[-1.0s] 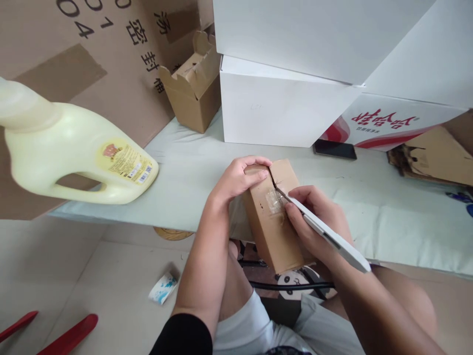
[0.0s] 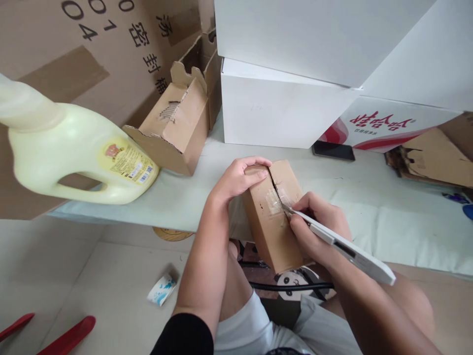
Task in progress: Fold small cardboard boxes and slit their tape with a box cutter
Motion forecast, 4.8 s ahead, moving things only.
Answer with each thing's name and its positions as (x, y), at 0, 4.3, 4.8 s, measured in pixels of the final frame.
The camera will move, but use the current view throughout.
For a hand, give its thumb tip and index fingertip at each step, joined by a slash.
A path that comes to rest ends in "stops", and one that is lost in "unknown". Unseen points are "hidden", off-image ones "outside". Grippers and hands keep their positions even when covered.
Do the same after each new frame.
small brown cardboard box: (275, 216) (343, 250) (329, 199)
left hand: (270, 173)/(272, 168) (306, 194)/(295, 196) unknown

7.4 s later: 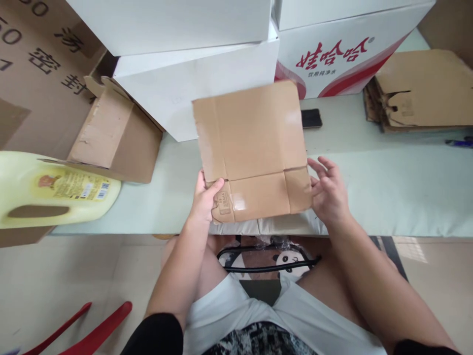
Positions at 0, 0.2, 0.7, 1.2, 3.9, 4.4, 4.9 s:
small brown cardboard box: (253, 151) (261, 126) outside (437, 99) stops
left hand: (225, 178)/(213, 168) (234, 176)/(221, 163) (243, 181)/(243, 184) (238, 179)/(238, 186) (226, 179)/(224, 192) (221, 181)/(220, 192) (176, 171)/(183, 183)
right hand: (313, 181)/(311, 163) (294, 202)/(285, 192) outside (393, 139)/(395, 164) unknown

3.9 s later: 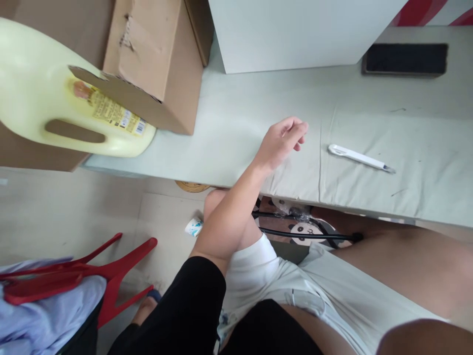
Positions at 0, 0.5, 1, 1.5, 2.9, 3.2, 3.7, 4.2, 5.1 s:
small brown cardboard box: (152, 61) (152, 61) (152, 61) (152, 61) (335, 160) (336, 145) (327, 152) (318, 152) (303, 134)
left hand: (310, 121)/(302, 139) (306, 121)/(298, 138) (266, 88)/(263, 114) (97, 128)/(122, 136) unknown

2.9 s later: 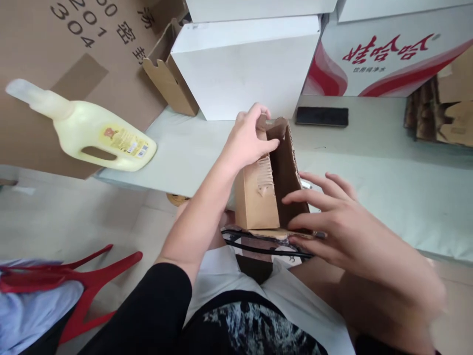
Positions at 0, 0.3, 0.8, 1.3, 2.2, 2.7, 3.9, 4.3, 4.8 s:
white box cutter: (297, 185) (297, 185) (297, 185) (297, 185) (297, 185) (342, 161) (386, 174) (403, 175) (409, 176)
small brown cardboard box: (270, 182) (280, 173) (275, 177) (272, 177) (256, 163) (242, 155) (286, 162) (294, 172) (294, 175)
right hand: (289, 232)/(293, 238) (304, 228)/(306, 224) (292, 208)/(286, 191) (287, 195)/(275, 189) (305, 175)/(302, 167) (317, 170)/(323, 169) (368, 159)/(375, 153) (378, 166)/(377, 165) outside/(384, 163)

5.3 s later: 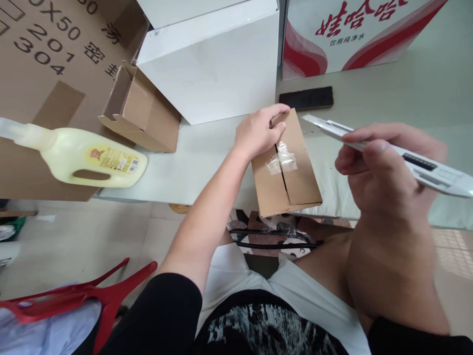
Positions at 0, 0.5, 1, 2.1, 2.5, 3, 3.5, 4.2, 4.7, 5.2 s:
white box cutter: (392, 155) (345, 173) (337, 171) (347, 180) (334, 175) (322, 179) (321, 179) (316, 183) (317, 187) (371, 191)
right hand: (353, 146)/(343, 142) (306, 169)/(298, 165) (301, 167)/(296, 160) (305, 171)/(300, 172) (299, 167)/(296, 162) (294, 170)/(291, 167) (293, 170)/(291, 170) (290, 173)/(288, 168) (294, 179)/(289, 174) (315, 183)/(309, 188)

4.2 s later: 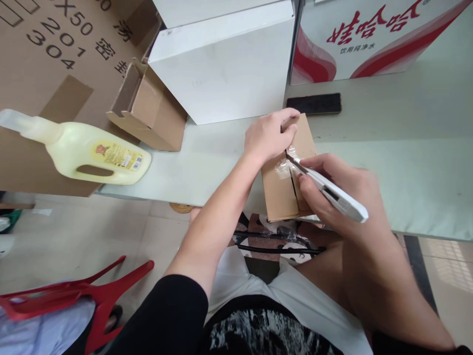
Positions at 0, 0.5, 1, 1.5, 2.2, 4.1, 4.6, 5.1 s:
white box cutter: (329, 188) (330, 193) (390, 200) (357, 174) (339, 160) (337, 166) stops
small brown cardboard box: (292, 169) (292, 168) (294, 169) (294, 170) (294, 170) (288, 163) (283, 159) (290, 168)
right hand: (302, 177)/(299, 172) (306, 183)/(301, 178) (330, 188)/(323, 194) unknown

